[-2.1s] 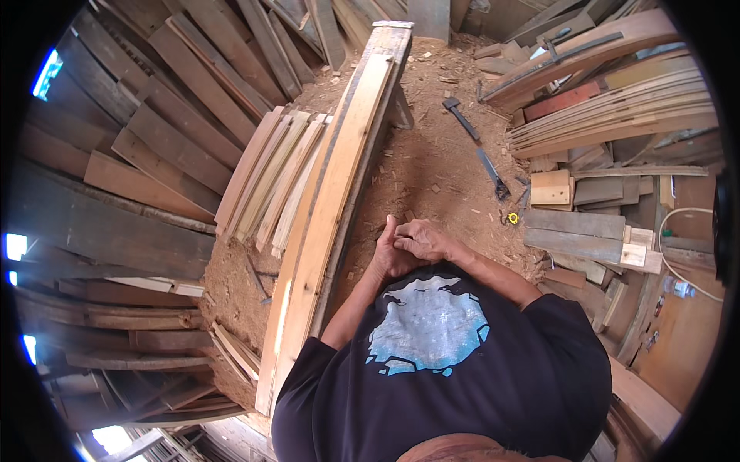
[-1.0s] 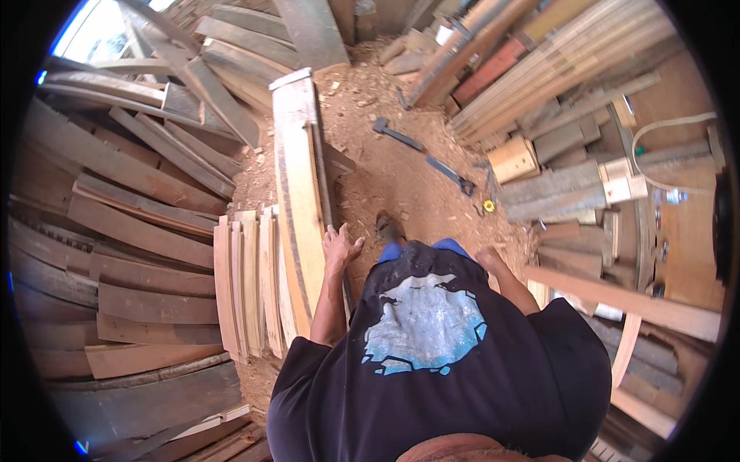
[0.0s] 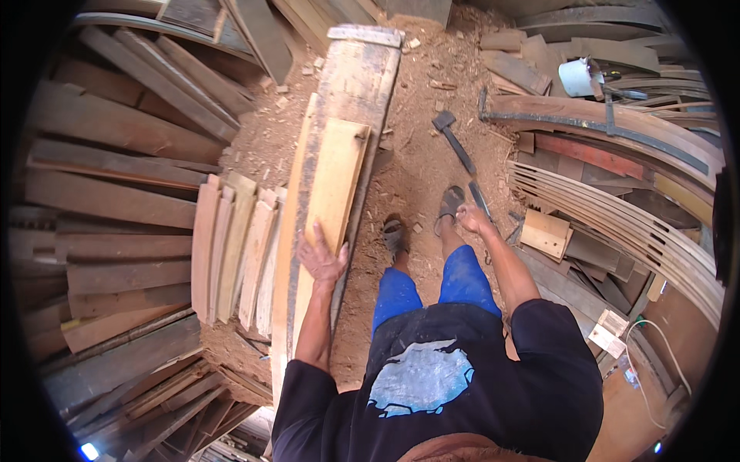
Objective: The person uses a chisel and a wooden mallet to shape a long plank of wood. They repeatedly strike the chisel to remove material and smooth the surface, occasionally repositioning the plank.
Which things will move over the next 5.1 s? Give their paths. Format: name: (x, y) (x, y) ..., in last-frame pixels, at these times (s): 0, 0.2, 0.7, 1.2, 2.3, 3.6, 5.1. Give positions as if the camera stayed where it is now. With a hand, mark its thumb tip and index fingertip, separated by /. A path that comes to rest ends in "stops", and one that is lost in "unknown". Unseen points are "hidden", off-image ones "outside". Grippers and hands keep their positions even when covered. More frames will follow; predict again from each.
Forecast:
dark-handled steel hatchet: (451, 136) (451, 136) (446, 133) (440, 185) (430, 221) (313, 275) (315, 314)
left hand: (342, 247)/(313, 225) (335, 255)/(306, 229) (336, 267)/(293, 248) (347, 249)/(317, 221) (446, 353)/(454, 351) (326, 349)/(314, 352) (284, 348)/(285, 345)
right hand: (458, 213)/(459, 210) (465, 195)/(466, 188) (453, 165)/(453, 161) (451, 214)/(450, 193) (456, 217)/(456, 205) (345, 294)/(345, 272) (332, 342)/(334, 321)

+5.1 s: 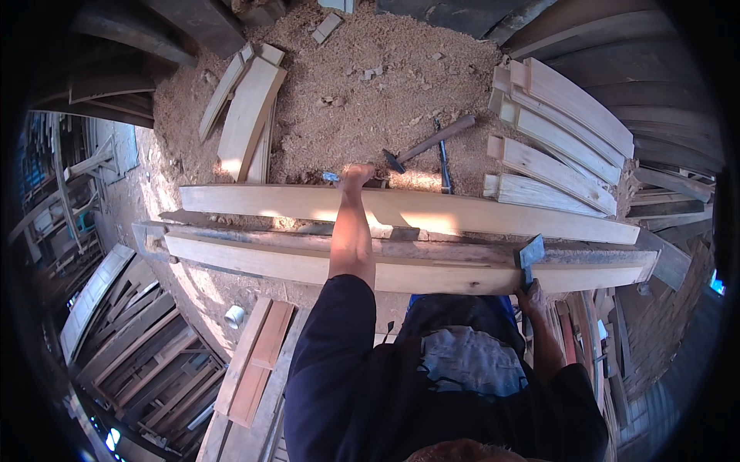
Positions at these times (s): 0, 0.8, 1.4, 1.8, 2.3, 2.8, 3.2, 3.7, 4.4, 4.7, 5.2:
dark-handled steel hatchet: (530, 259) (521, 252) (531, 277) (516, 335) (507, 335) (513, 334) (527, 311) (544, 289) (538, 308) (545, 311) (540, 306)
wooden-handled chisel: (346, 177) (374, 162) (440, 244) (450, 250) (514, 258) (607, 242) (604, 245) (613, 262) (608, 274) (604, 262) (607, 274)
left hand: (371, 172)/(367, 167) (371, 168)/(368, 154) (452, 252)/(457, 232) (453, 264)/(455, 246) (515, 262)/(507, 255) (599, 244)/(609, 237) (596, 241)/(601, 241) (608, 260)/(614, 254) (604, 274)/(607, 263) (599, 261)/(600, 251) (602, 270)/(605, 263)
right hand: (514, 289)/(531, 282) (514, 286)/(521, 282) (519, 305)/(524, 294) (503, 343)/(506, 335) (502, 336)/(498, 335) (516, 329)/(504, 328) (526, 305)/(520, 304) (541, 286)/(538, 284) (537, 302)/(531, 301) (544, 304)/(537, 305) (541, 299)/(533, 300)

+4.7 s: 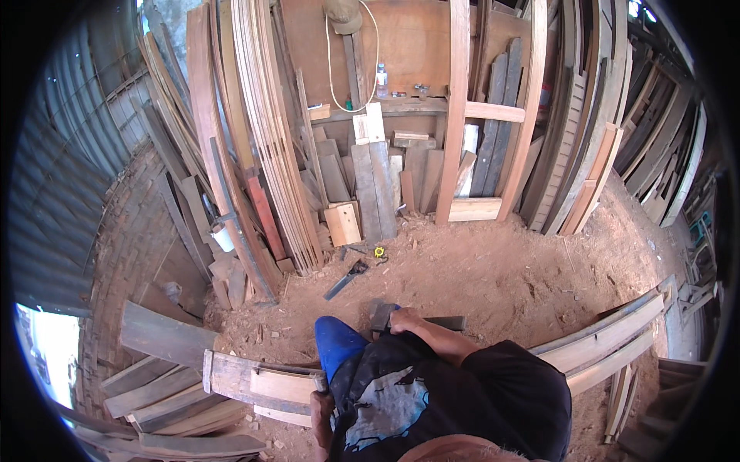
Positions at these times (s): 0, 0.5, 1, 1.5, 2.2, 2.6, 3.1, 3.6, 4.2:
dark-handled steel hatchet: (384, 318) (388, 320) (390, 321) (389, 327) (327, 281) (317, 333) (312, 321) (327, 330) (327, 329)
wooden-handled chisel: (320, 387) (322, 384) (322, 384) (325, 390) (324, 391) (324, 392) (301, 387) (229, 354) (231, 349)
left hand: (332, 390)/(332, 398) (338, 391)/(333, 397) (334, 391)/(331, 397) (334, 394)/(333, 401) (340, 394)/(337, 399) (341, 394)/(334, 393) (312, 381)/(298, 379) (239, 348)/(237, 347) (240, 342)/(232, 345)
right hand: (395, 331)/(397, 324) (395, 333)/(400, 326) (398, 329)/(400, 323) (396, 337)/(401, 330) (332, 306)/(328, 290) (299, 354)/(305, 345) (300, 344)/(305, 336) (320, 360)/(321, 350) (318, 362)/(322, 352)

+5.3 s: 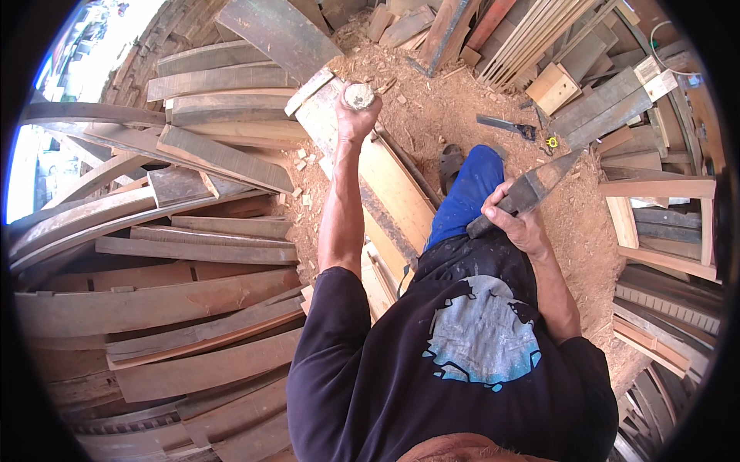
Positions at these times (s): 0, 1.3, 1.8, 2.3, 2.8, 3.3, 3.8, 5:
dark-handled steel hatchet: (526, 193) (388, 93) (501, 78) (399, 92) (444, 126) (532, 147) (560, 163) (529, 192)
wooden-handled chisel: (360, 97) hidden (364, 110) (365, 122) (355, 119) (396, 149) (405, 155) (390, 127)
left hand: (379, 95)/(367, 87) (365, 90)/(355, 82) (385, 108)/(374, 101) (387, 120)/(375, 104) (374, 116)/(363, 103) (416, 147)/(404, 138) (424, 151)/(415, 143) (411, 127)/(399, 119)
right hand: (489, 207)/(495, 204) (406, 135)/(401, 110) (454, 130)/(453, 106) (408, 120)/(404, 103) (441, 173)/(441, 146) (500, 197)/(504, 172) (495, 184)/(499, 158) (485, 202)/(492, 210)

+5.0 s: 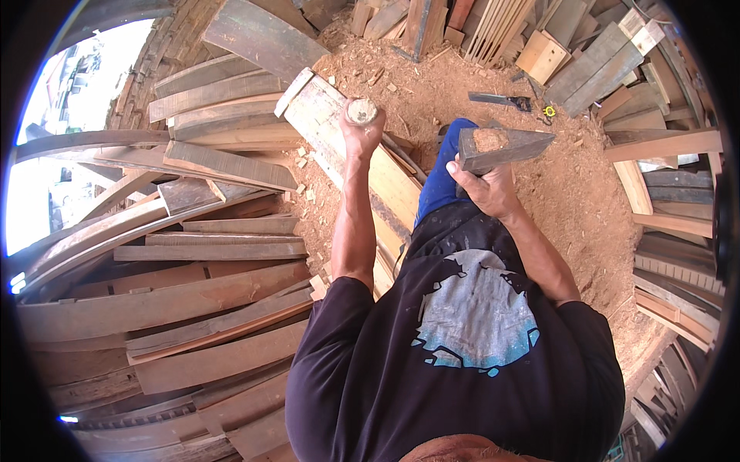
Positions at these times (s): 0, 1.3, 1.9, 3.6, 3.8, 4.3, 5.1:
dark-handled steel hatchet: (497, 150) (387, 107) (486, 168) (442, 116) (455, 111) (506, 89) (433, 100)
wooden-handled chisel: (362, 112) hidden (386, 138) (400, 144) (388, 138) (390, 122) (405, 140)
left hand: (382, 109)/(370, 103) (393, 114)/(378, 101) (414, 135)/(397, 129) (422, 143)/(411, 130) (412, 133)/(399, 127) (413, 119)/(401, 115) (424, 139)/(413, 129)
right hand: (452, 166)/(461, 173) (406, 138)/(410, 125) (452, 184)/(448, 171) (449, 153)/(457, 142) (450, 149)/(457, 136) (474, 124)/(477, 110) (446, 135)/(451, 120)

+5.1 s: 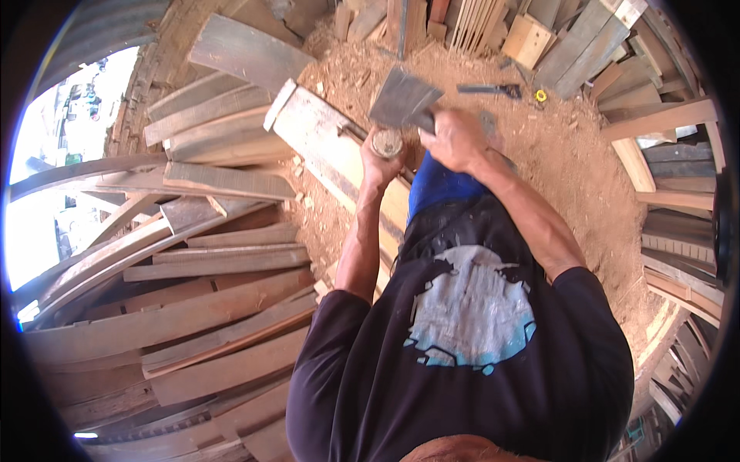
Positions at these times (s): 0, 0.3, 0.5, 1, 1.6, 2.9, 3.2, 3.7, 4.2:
dark-handled steel hatchet: (407, 102) (434, 83) (460, 77) (483, 68) (400, 102) (392, 94) (436, 110) (449, 110) (448, 57)
wooden-handled chisel: (387, 143) (355, 135) (354, 125) (358, 125) (369, 137) (365, 129) (350, 127) (343, 116) (353, 119)
left hand: (405, 140)/(394, 132) (379, 124)/(365, 119) (378, 118)/(365, 111) (380, 121)/(370, 116) (377, 125)/(371, 116) (377, 119)/(365, 108) (371, 121)/(360, 113) (363, 110)/(354, 104) (370, 114)/(362, 109)
right hand: (423, 136)/(427, 119) (419, 121)/(424, 105) (429, 117)/(430, 102) (441, 107)/(442, 94) (411, 138)/(417, 123) (404, 128)/(411, 119) (410, 141)/(411, 132) (418, 142)/(420, 134) (379, 99)/(382, 95)

